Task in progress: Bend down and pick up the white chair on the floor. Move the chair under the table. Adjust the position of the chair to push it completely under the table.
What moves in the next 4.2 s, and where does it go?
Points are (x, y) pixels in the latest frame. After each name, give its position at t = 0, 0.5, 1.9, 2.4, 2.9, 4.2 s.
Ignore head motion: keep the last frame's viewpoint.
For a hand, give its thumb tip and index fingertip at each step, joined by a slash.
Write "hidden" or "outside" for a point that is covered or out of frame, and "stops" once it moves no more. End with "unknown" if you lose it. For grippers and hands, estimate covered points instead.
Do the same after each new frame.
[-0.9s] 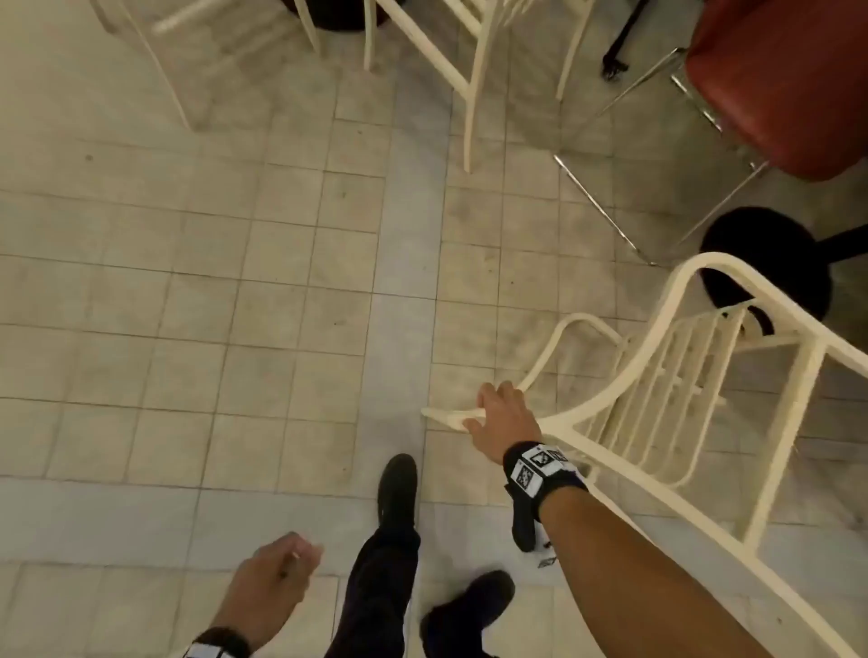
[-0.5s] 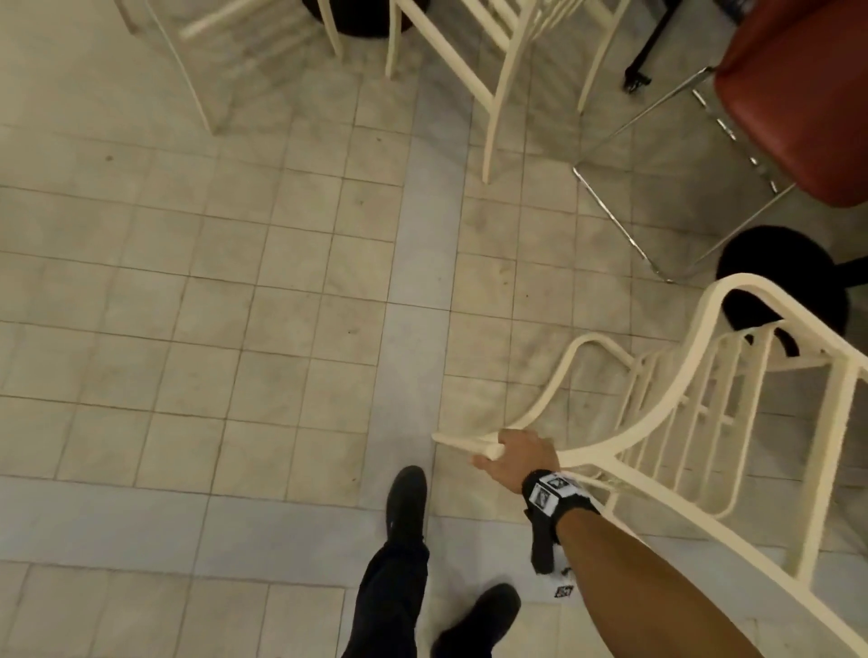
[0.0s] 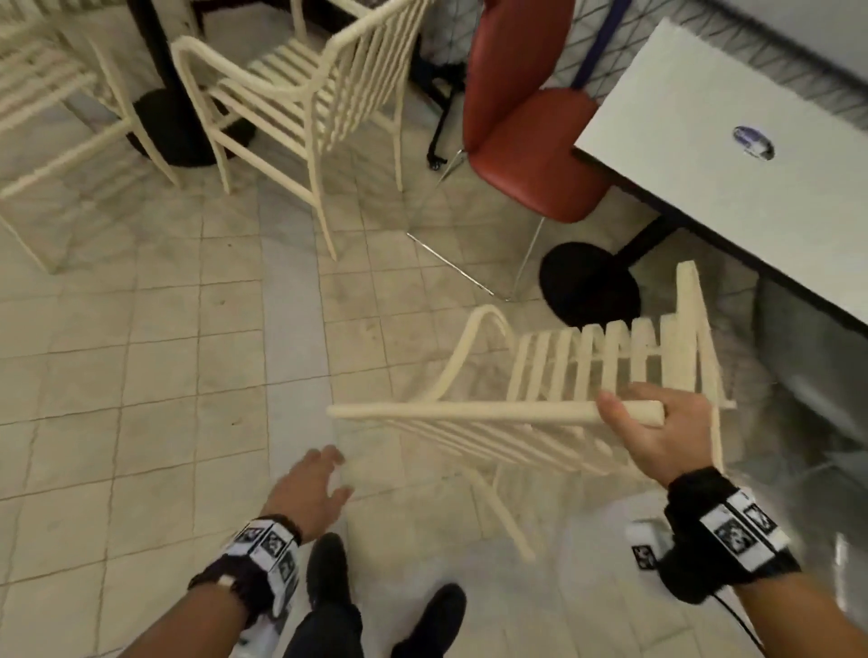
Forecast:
white slatted armchair: (563, 400) (745, 525) (678, 501) (678, 497) (670, 408) (713, 292)
left hand: (352, 490)/(343, 470) (563, 487)/(574, 471) (558, 530)/(565, 515) (496, 450)/(497, 455) (538, 380)/(532, 384) (675, 322)/(621, 308)
right hand: (604, 395)/(619, 430) outside outside outside (775, 579)/(782, 598) (808, 407)/(783, 416)

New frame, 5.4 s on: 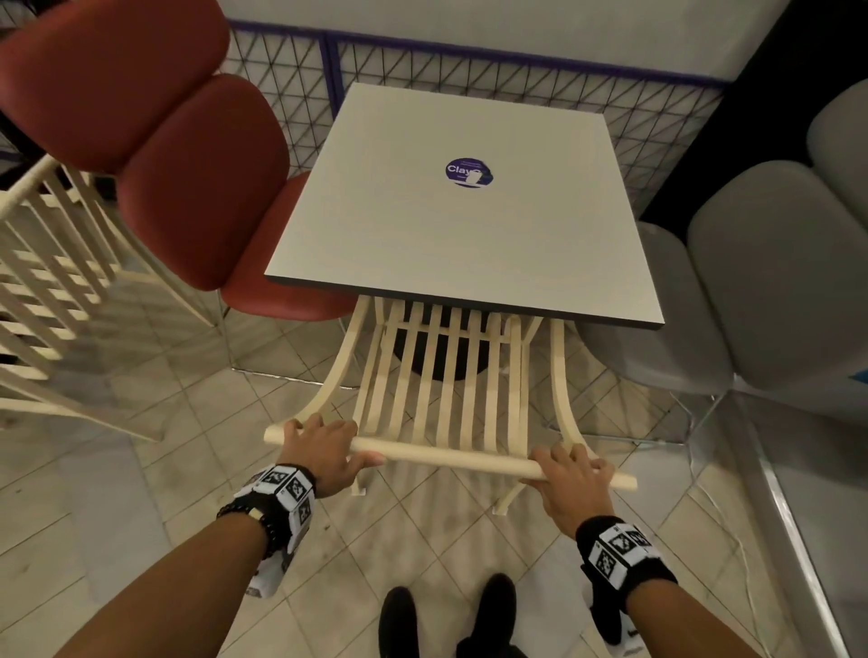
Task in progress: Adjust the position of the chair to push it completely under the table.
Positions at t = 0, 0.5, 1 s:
right hand: (529, 496)/(537, 477) (532, 474)/(539, 465) (531, 474)/(536, 463)

